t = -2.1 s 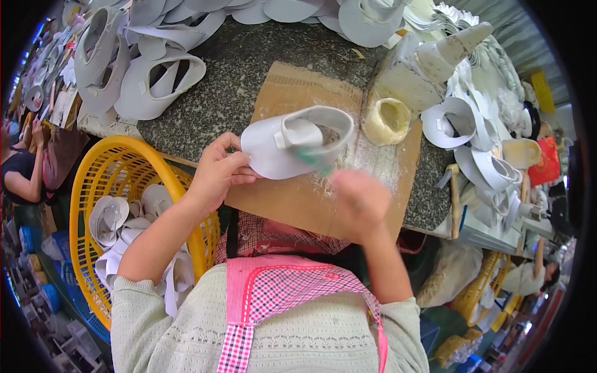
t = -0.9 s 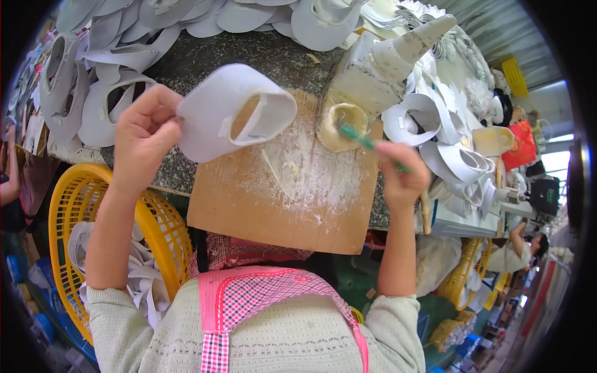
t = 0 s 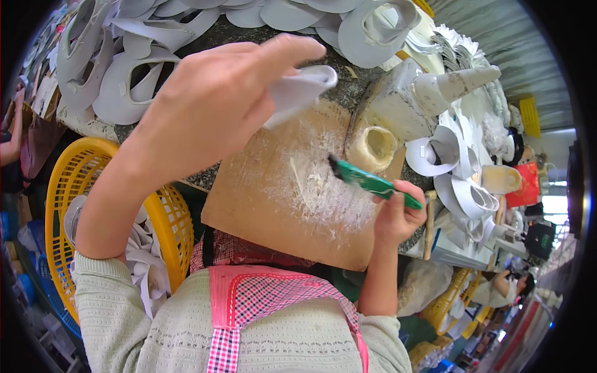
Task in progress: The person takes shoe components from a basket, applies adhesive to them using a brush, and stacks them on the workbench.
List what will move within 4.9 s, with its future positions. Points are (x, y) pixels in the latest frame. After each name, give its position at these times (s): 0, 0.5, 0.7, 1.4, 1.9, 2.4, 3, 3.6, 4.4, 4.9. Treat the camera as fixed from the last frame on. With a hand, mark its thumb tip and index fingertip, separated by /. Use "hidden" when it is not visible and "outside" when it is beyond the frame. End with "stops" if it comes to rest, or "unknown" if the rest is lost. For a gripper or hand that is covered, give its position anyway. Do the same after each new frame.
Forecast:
green glue brush: (371, 183) (325, 128) (322, 154) (268, 127) (267, 147) (283, 185) (273, 175) (346, 239) (389, 250) (379, 244)
white shoe upper: (297, 91) (300, 133) (284, 135) (263, 147) (261, 148) (266, 147) (264, 145) (384, 20) hidden hidden
left hand: (269, 79)/(301, 61) (283, 208)/(279, 199) (274, 210)/(279, 196) (242, 200)/(240, 191) (239, 203)/(239, 193) (238, 202)/(239, 193) (233, 201)/(242, 182) outside (462, 134)/(437, 153) (309, 275)/(340, 221)
right hand: (391, 191)/(391, 184) (331, 127)/(333, 121) (329, 149)/(328, 141) (286, 141)/(277, 132) (276, 161)/(266, 156) (294, 186)/(285, 183) (291, 189)/(283, 185) (370, 235)/(363, 227) (406, 249)/(406, 241) (396, 237)/(394, 229)

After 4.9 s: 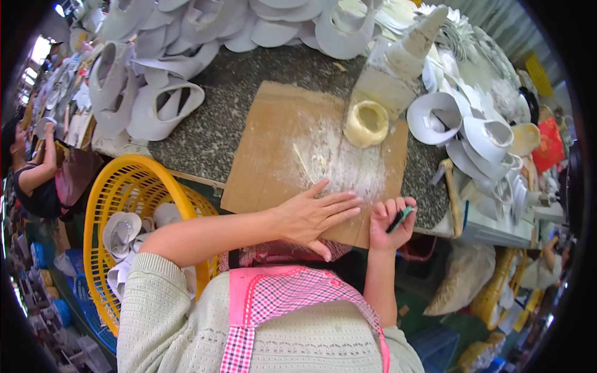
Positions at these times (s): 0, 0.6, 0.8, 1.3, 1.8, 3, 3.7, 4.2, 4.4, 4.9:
green glue brush: (399, 219) (399, 212) (398, 213) (397, 207) (405, 215) (402, 219) (399, 221) (410, 200) (357, 193) (359, 186)
left hand: (329, 253)/(355, 197) (236, 197)/(261, 162) (294, 154)/(326, 148) (306, 262)/(343, 218) (342, 144)/(364, 136) (292, 118)/(309, 96) (305, 144)/(309, 105) (130, 207)/(124, 197) (182, 242)/(176, 230) (157, 224)/(149, 214)
right hand: (416, 209)/(412, 201) (418, 208)/(413, 200) (417, 206)/(413, 198) (416, 204)/(413, 195) (421, 208)/(418, 200) (420, 209)/(417, 202) (420, 210)/(416, 204) (424, 193)/(419, 186) (388, 186)/(381, 176) (389, 177)/(384, 166)

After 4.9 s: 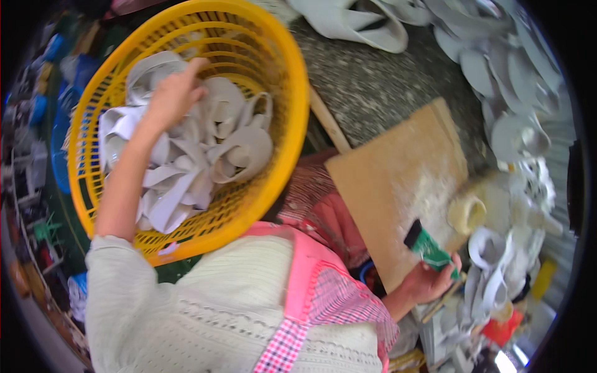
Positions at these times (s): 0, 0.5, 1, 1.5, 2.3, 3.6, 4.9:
green glue brush: (430, 249) (480, 249) (469, 255) (418, 204) (482, 256) (470, 240) (434, 235)
white shoe upper: (241, 155) (228, 105) (439, 173) (432, 153) (442, 166) (463, 160) (435, 167)
left hand: (208, 102)/(206, 83) (182, 117)/(182, 103) (370, 153)/(391, 148) (366, 164)/(387, 141) (402, 182)/(418, 162) (402, 178)/(420, 174) (400, 131)/(400, 113)
right hand: (455, 268)/(455, 256) (485, 252)/(488, 249) (474, 267)/(479, 264) (434, 202)/(439, 193) (484, 265)/(487, 261) (479, 260)/(483, 258) (433, 242)/(441, 239)

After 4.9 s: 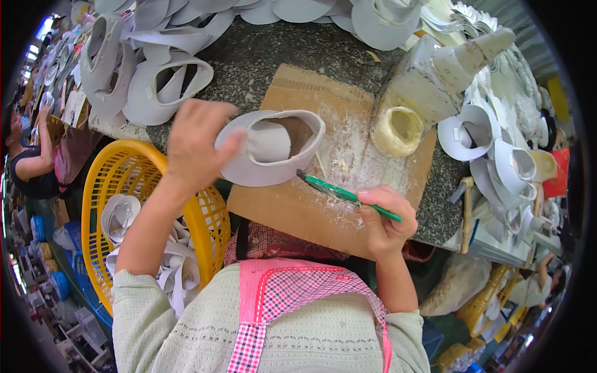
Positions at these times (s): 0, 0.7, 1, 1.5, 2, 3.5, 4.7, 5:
green glue brush: (347, 196) (273, 206) (409, 186) (416, 184) (425, 160) (346, 118) (302, 162) (298, 157)
white shoe upper: (269, 147) (277, 154) (291, 158) (321, 163) (300, 134) (320, 121) (285, 138) (285, 138)
left hand: (241, 141)/(232, 127) (226, 173)/(236, 161) (241, 186)/(254, 171) (281, 187)/(317, 155) (236, 134)/(249, 116) (310, 201)/(312, 187) (261, 198)/(267, 185) (260, 201)/(265, 185)
right hand: (355, 202)/(358, 194) (318, 208)/(309, 201) (416, 192)/(422, 182) (448, 180)/(441, 172) (458, 171)/(459, 164) (355, 117)/(354, 112) (312, 165)/(300, 160) (308, 162)/(298, 159)

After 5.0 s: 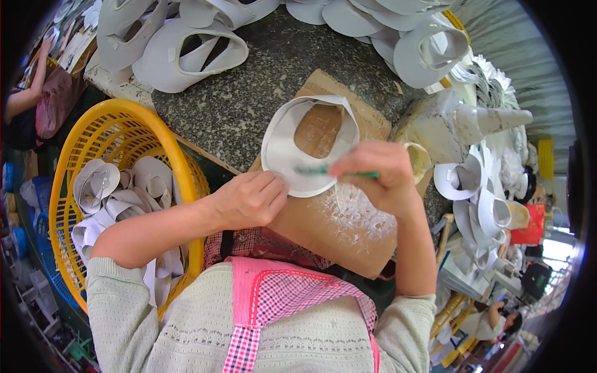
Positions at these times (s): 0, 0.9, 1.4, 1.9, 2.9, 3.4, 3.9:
green glue brush: (334, 172) (340, 226) (355, 224) (427, 212) (448, 188) (423, 189) (411, 187)
white shoe upper: (310, 145) outside outside hidden hidden hidden hidden
white shoe upper: (95, 185) (95, 185) hidden hidden (95, 184) (105, 176) (170, 195)
left hand: (269, 201)/(278, 186) outside unknown
right hand: (340, 178)/(335, 174) (363, 213)/(362, 210) (383, 217)/(382, 211) (452, 200)/(453, 181) (474, 191)/(472, 181) (454, 186)/(452, 174) (440, 185)/(438, 175)

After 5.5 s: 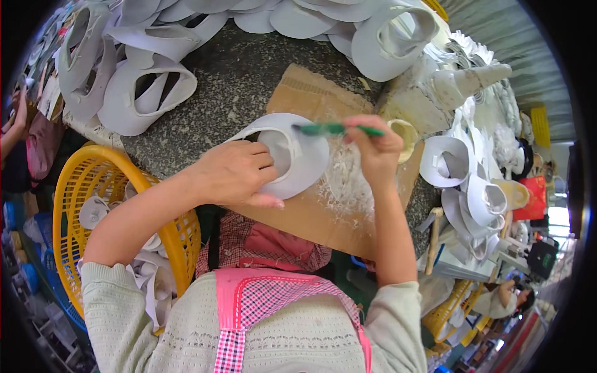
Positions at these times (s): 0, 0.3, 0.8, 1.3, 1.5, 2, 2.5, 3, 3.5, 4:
green glue brush: (336, 129) (331, 124) (414, 148) (389, 178) (350, 158) (357, 151) (361, 143) (420, 171) (421, 174) (428, 185)
white shoe upper: (280, 155) (283, 154) (291, 137) (282, 144) (279, 143) (281, 139) (295, 137) (303, 122) (309, 130) (259, 173)
left hand: (266, 202)/(263, 175) (270, 192)/(265, 171) (261, 159)/(267, 140) (282, 137)/(285, 149) (259, 122)/(282, 137) (233, 103)/(276, 123) (253, 100)/(291, 122) (318, 123)/(308, 122) (268, 168)/(290, 147) (289, 178)/(293, 148)
right hand: (341, 150)/(339, 142) (342, 133)/(339, 123) (433, 153)/(435, 147) (414, 177)/(416, 169) (365, 173)/(366, 165) (362, 172)/(369, 160) (374, 155)/(380, 146) (428, 179)/(432, 174) (448, 181)/(451, 177) (435, 184)/(437, 179)

